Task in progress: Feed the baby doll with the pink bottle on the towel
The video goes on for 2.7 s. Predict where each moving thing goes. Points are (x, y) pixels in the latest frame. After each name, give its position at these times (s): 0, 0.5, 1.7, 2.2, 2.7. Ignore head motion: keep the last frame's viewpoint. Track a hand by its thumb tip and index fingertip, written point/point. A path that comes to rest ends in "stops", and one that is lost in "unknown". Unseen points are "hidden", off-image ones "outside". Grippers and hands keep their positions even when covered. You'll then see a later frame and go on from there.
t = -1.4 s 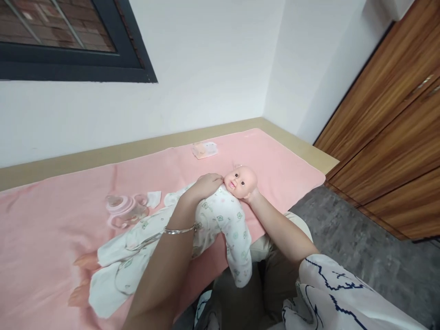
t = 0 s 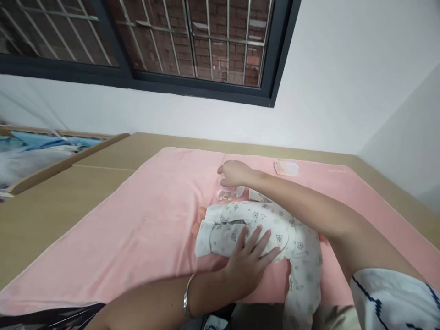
pink baby bottle with handles: (227, 190) (248, 185) (306, 190) (302, 191) (301, 189)
right hand: (223, 182)/(219, 178) (255, 179)/(251, 172) (311, 190)/(310, 181) (306, 191)/(304, 181) unknown

